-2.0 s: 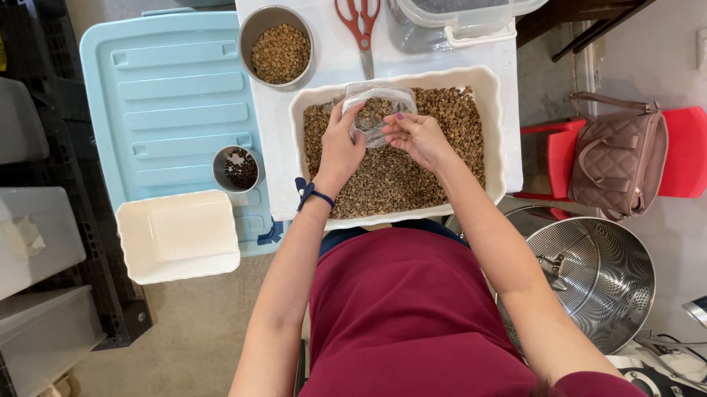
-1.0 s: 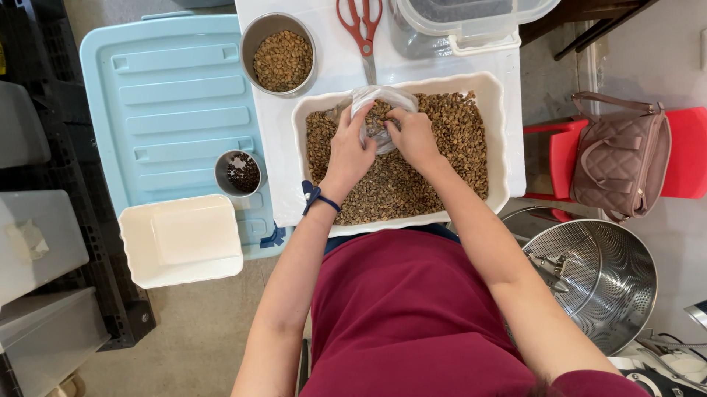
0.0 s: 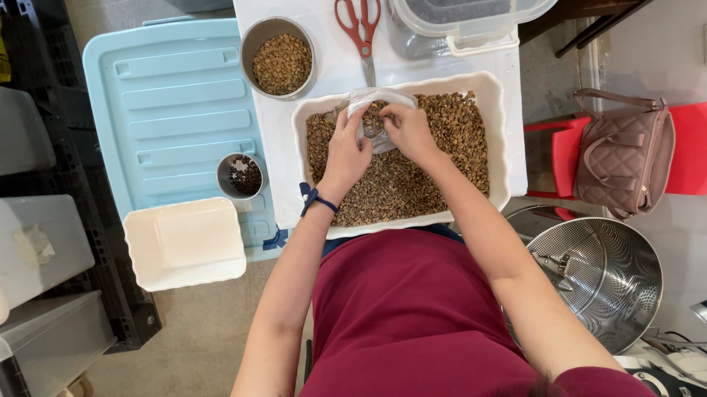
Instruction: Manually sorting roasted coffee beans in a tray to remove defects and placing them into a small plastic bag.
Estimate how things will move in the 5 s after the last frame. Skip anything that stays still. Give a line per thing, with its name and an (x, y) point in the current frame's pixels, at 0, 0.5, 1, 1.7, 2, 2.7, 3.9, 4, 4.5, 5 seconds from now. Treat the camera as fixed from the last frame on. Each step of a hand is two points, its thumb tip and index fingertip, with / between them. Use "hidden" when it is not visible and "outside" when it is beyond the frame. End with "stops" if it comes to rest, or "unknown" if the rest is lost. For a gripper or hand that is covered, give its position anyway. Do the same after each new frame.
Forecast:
small clear plastic bag with coffee beans: (377, 117) (376, 118) (379, 112) (371, 112) (365, 115) (355, 121) (354, 123) (353, 124) (368, 124) (377, 123)
left hand: (362, 138)/(368, 104) (359, 137)/(365, 103) (360, 130)/(365, 91) (358, 134)/(356, 98) (344, 140)/(340, 104) (337, 148)/(333, 110) (335, 153)/(330, 122) (335, 153)/(329, 122) (348, 148)/(346, 112) (361, 146)/(360, 111)
right hand: (388, 119)/(379, 118) (383, 121)/(384, 128) (400, 110)/(388, 109) (379, 101)/(378, 102) (387, 103)/(381, 108) (354, 116)/(347, 115) (347, 123)/(350, 128) (346, 124)/(350, 129) (365, 133)/(375, 120) (393, 122)/(401, 122)

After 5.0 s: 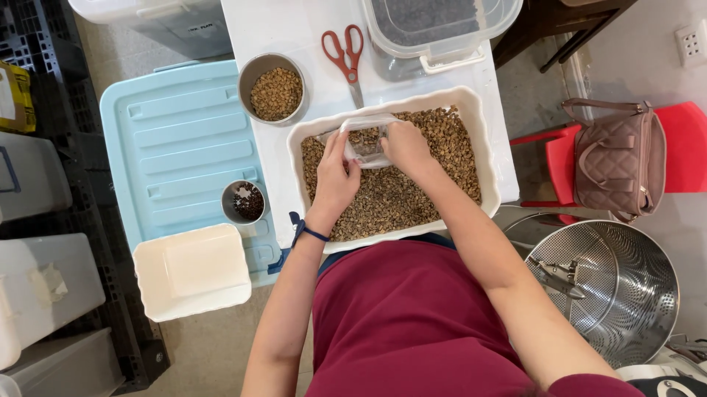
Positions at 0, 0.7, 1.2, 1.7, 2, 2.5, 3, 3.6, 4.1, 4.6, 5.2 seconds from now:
small clear plastic bag with coffee beans: (366, 140) (367, 142) (368, 141) (366, 137) (362, 136) (364, 142) (383, 144) hidden hidden (364, 40) (357, 83)
left hand: (350, 160)/(347, 128) (353, 164)/(352, 132) (354, 162)/(352, 128) (354, 160)/(350, 120) (348, 158)/(338, 119) (350, 168)/(336, 125) (361, 162)/(343, 107) unknown
right hand: (382, 139)/(390, 138) (383, 143)/(387, 138) (385, 138)/(391, 135) (374, 133)/(378, 127) (369, 147)/(361, 137) (376, 154)/(384, 140) (424, 147)/(418, 141) (443, 159)/(437, 164) (430, 173)/(425, 173) (428, 169)/(425, 177) (380, 160)/(377, 168)

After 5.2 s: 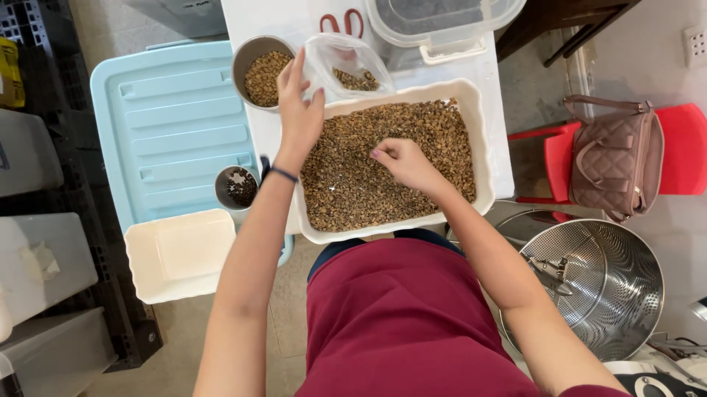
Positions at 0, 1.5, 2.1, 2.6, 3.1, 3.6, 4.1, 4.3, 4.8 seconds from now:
left hand: (322, 92)/(302, 48) (299, 198)/(288, 178) stops
right hand: (372, 152)/(370, 160) (332, 172)/(332, 155) (395, 180)/(393, 176) (381, 122)/(379, 116) (392, 128)/(400, 125) (371, 117)/(374, 109) (387, 118)/(383, 121) (396, 123)/(387, 121) (385, 128)/(375, 126)

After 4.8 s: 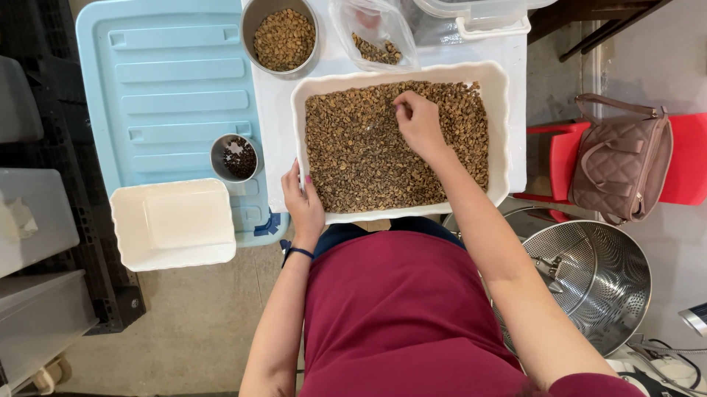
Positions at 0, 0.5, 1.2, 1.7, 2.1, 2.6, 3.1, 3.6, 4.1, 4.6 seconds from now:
right hand: (402, 109)/(391, 106) (384, 109)/(383, 111) (370, 119)/(362, 116) (365, 113)/(360, 112) (382, 115)/(373, 124) (356, 118)/(350, 113) (354, 113)/(351, 116) (362, 142)/(356, 149) (357, 144)/(352, 148) (356, 148)/(360, 150)

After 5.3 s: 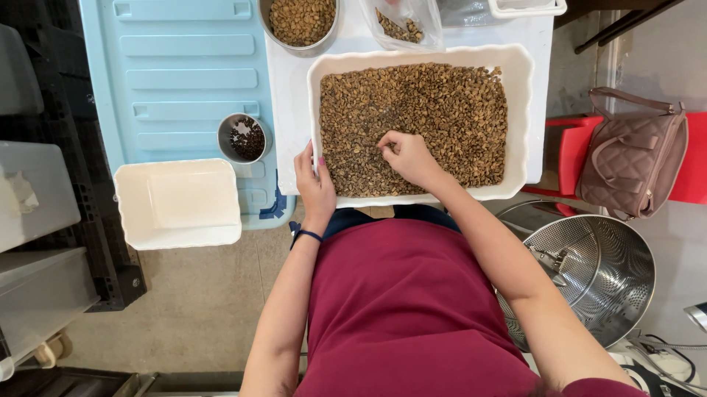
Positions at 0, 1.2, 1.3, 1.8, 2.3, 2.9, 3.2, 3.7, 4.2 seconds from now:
right hand: (388, 152)/(380, 153) (351, 162)/(345, 162) (351, 163)/(345, 162) (351, 157)/(349, 158) (346, 173)/(341, 170) (390, 159)/(385, 168) (427, 150)/(419, 146) (475, 142)/(470, 136) (456, 137)/(451, 122)

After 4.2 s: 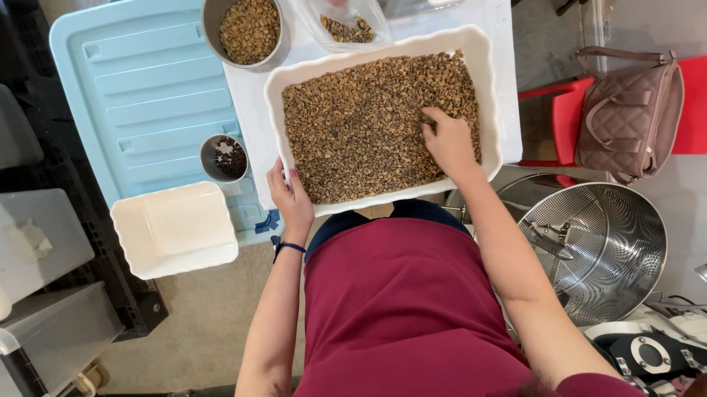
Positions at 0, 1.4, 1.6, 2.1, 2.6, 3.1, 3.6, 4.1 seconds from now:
right hand: (422, 129)/(416, 115) (412, 103)/(400, 112) (400, 102)/(389, 110) (383, 107)/(378, 106) (379, 108)/(375, 107) (382, 110)/(380, 110) (376, 97)/(369, 108) (378, 103)/(361, 107)

